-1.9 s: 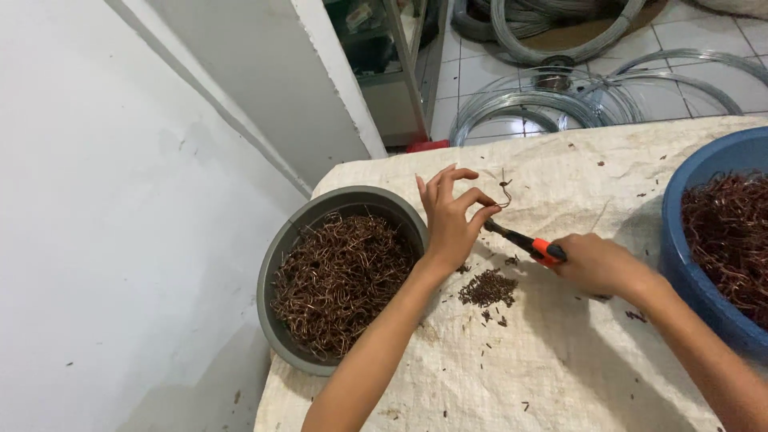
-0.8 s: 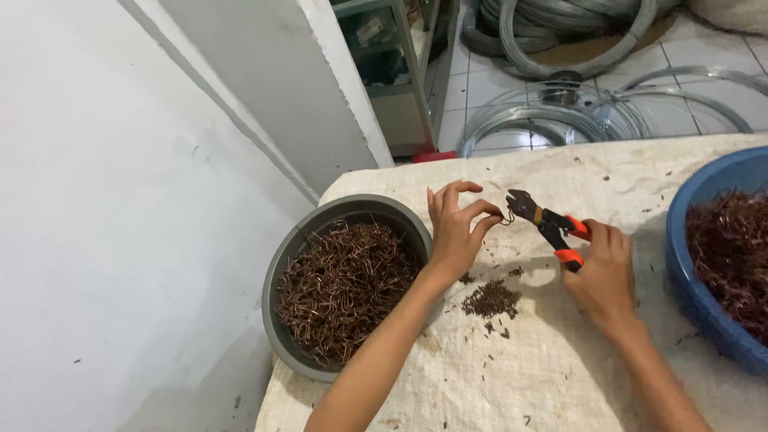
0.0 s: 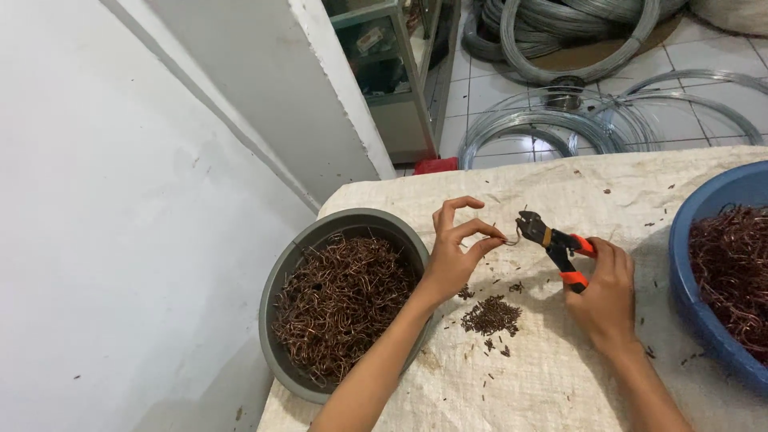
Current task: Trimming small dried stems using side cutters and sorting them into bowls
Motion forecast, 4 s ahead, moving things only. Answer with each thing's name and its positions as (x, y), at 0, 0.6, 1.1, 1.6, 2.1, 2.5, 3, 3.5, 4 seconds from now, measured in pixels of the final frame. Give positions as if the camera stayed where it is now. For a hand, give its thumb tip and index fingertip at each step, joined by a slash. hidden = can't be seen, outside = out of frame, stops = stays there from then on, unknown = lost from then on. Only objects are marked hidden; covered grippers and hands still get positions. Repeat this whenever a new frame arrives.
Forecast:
orange and black side cutters: (558, 245) (559, 247) (561, 251) (553, 256) (548, 283) stops
thin bent brown stem: (516, 235) (518, 235) (515, 236) (501, 245) (515, 262) (616, 272) hidden hidden hidden
left hand: (503, 241)/(500, 244) (504, 246)/(503, 246) (502, 246)/(500, 245) (492, 254)/(486, 254) (507, 267)/(498, 260) (604, 288)/(600, 268) (540, 291)/(548, 262) (373, 267)/(367, 259) (368, 258)/(374, 250)
right hand: (572, 276)/(589, 238) (574, 281)/(588, 243) (581, 278)/(589, 262) (578, 291)/(596, 276) (536, 302)/(550, 243) (624, 288)/(622, 282) (644, 293)/(660, 271) (423, 301)/(412, 284) (407, 290)/(407, 289)

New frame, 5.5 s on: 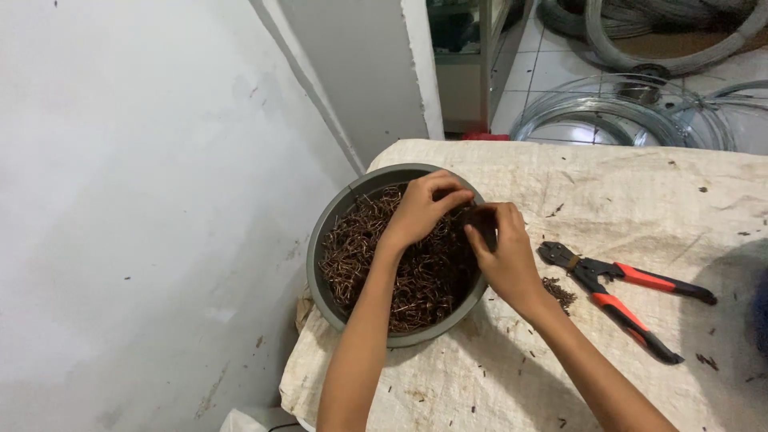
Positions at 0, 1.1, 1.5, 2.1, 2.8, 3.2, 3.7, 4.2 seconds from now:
thin bent brown stem: (473, 208) (633, 258) (626, 256) (623, 261) (618, 260) (618, 256) (617, 248) (613, 244)
left hand: (474, 196)/(470, 200) (599, 270)/(594, 257) (604, 283)/(601, 267) (607, 288)/(602, 279) (609, 281)/(604, 273) (605, 274)/(599, 267) (607, 265)/(598, 258) (605, 256)/(595, 255)
right hand: (466, 228)/(477, 213) (629, 267)/(632, 253) (625, 261)/(624, 256) (626, 261)/(623, 267) (634, 269)/(631, 267) (612, 331)/(638, 272) (608, 328)/(638, 270) (628, 297)/(644, 269)

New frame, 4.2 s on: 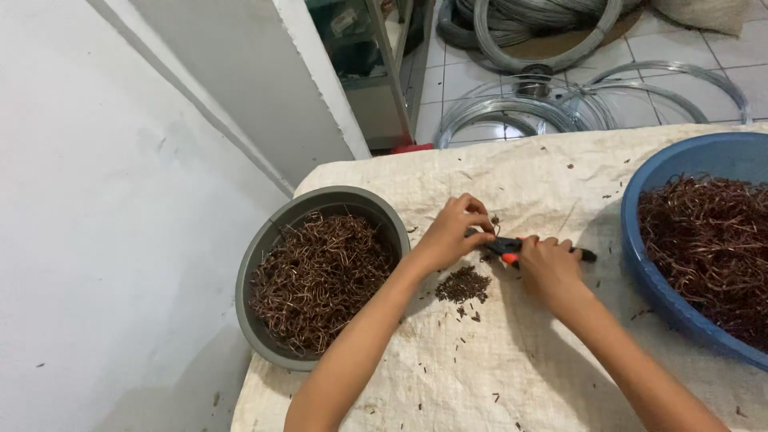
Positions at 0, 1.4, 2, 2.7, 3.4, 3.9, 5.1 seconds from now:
orange and black side cutters: (514, 248) (521, 240) (525, 229) (525, 215) (536, 216) (533, 219) (525, 223)
thin bent brown stem: (497, 224) (483, 205) (476, 193) (475, 189) (499, 202) (495, 204) (482, 203)
left hand: (493, 236)/(486, 236) (484, 221)/(479, 220) (481, 205)/(477, 206) (470, 196)/(472, 205) (495, 221)/(498, 220) (493, 222)/(497, 223) (488, 219)/(485, 220)
right hand: (535, 267)/(541, 240) (541, 263)/(540, 262) (532, 265)/(545, 250) (535, 248)/(549, 205) (542, 247)/(548, 204) (544, 253)/(544, 209) (540, 254)/(542, 212)

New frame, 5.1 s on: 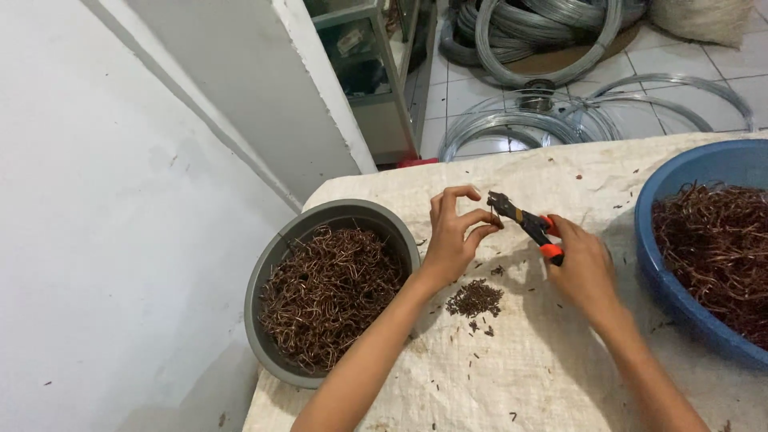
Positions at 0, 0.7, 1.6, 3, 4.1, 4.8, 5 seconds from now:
orange and black side cutters: (536, 227) (543, 228) (548, 231) (549, 235) stops
thin bent brown stem: (492, 208) (503, 208) stops
left hand: (499, 224)/(495, 225) (502, 229)/(499, 226) stops
right hand: (551, 259)/(552, 217) (548, 260)/(565, 216) (555, 256)/(570, 217) (558, 266)/(569, 230) (558, 265)/(567, 225) (553, 265)/(563, 230) (556, 263)/(562, 230)

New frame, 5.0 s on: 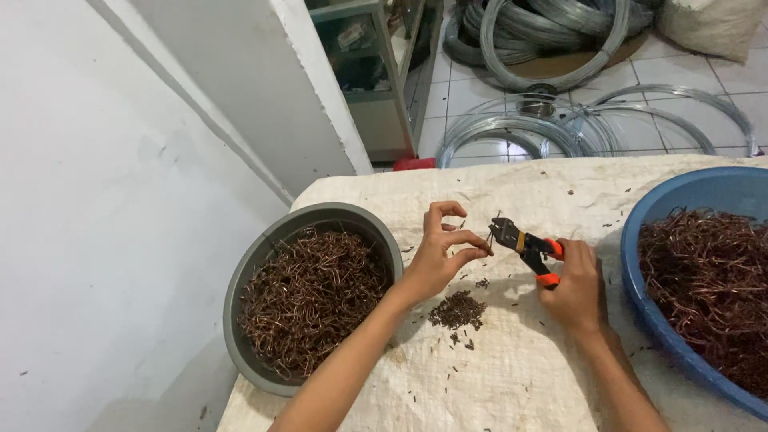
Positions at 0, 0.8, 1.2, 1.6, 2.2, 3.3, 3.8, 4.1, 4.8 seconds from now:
orange and black side cutters: (535, 252) (527, 248) (521, 247) (521, 259) (515, 274) stops
thin bent brown stem: (492, 232) (479, 233) (468, 238) (465, 240) (532, 243) hidden hidden hidden hidden
thin bent brown stem: hidden hidden hidden hidden hidden hidden hidden (344, 265) (433, 253)
left hand: (491, 252)/(487, 247) (481, 244)/(473, 244) (473, 249)/(465, 249) (470, 253)/(463, 251) (521, 261)/(516, 255) (382, 273)/(382, 261) (348, 278)/(348, 268) (342, 270)/(345, 264) (402, 260)/(398, 258)
right hand: (545, 280)/(552, 247) (542, 274)/(549, 258) (537, 272)/(545, 256) (526, 293)/(549, 259) (527, 270)/(521, 241) (430, 280)/(421, 269) (367, 296)/(365, 288) (350, 277)/(341, 264) (435, 253)/(428, 246)

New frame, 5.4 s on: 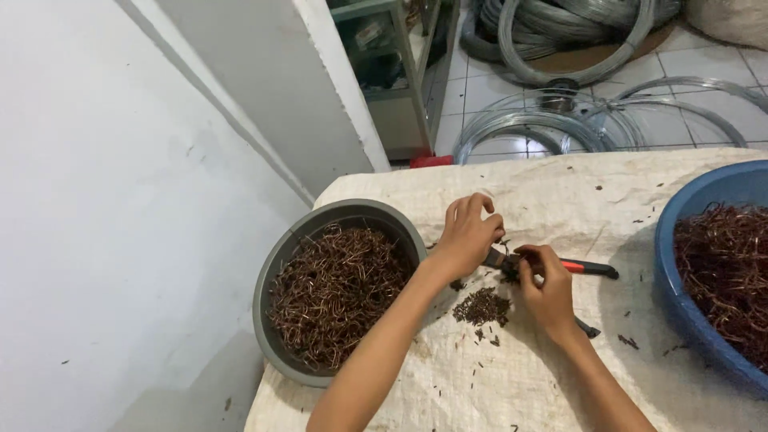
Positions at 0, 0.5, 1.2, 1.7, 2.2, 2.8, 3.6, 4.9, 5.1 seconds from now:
orange and black side cutters: (550, 270) (550, 270) (550, 270) (530, 268) (528, 262) (532, 249) (553, 237) (544, 234) (543, 236)
thin bent brown stem: (508, 248) (516, 232) (502, 227) (500, 235) (501, 233) (484, 208) (486, 211) (494, 213) (494, 214)
left hand: (502, 233)/(494, 232) (502, 238)/(494, 240) (502, 238)/(495, 240) (497, 249)/(489, 249) (499, 243)/(490, 243) (489, 218)/(482, 221) stops
right hand: (519, 261)/(515, 250) (523, 251)/(523, 245) (509, 255)/(515, 249) (526, 300)/(553, 248) (548, 270)/(561, 254) (534, 265)/(551, 289) (559, 266)/(562, 284) (557, 263)/(579, 223) (559, 265)/(579, 225)

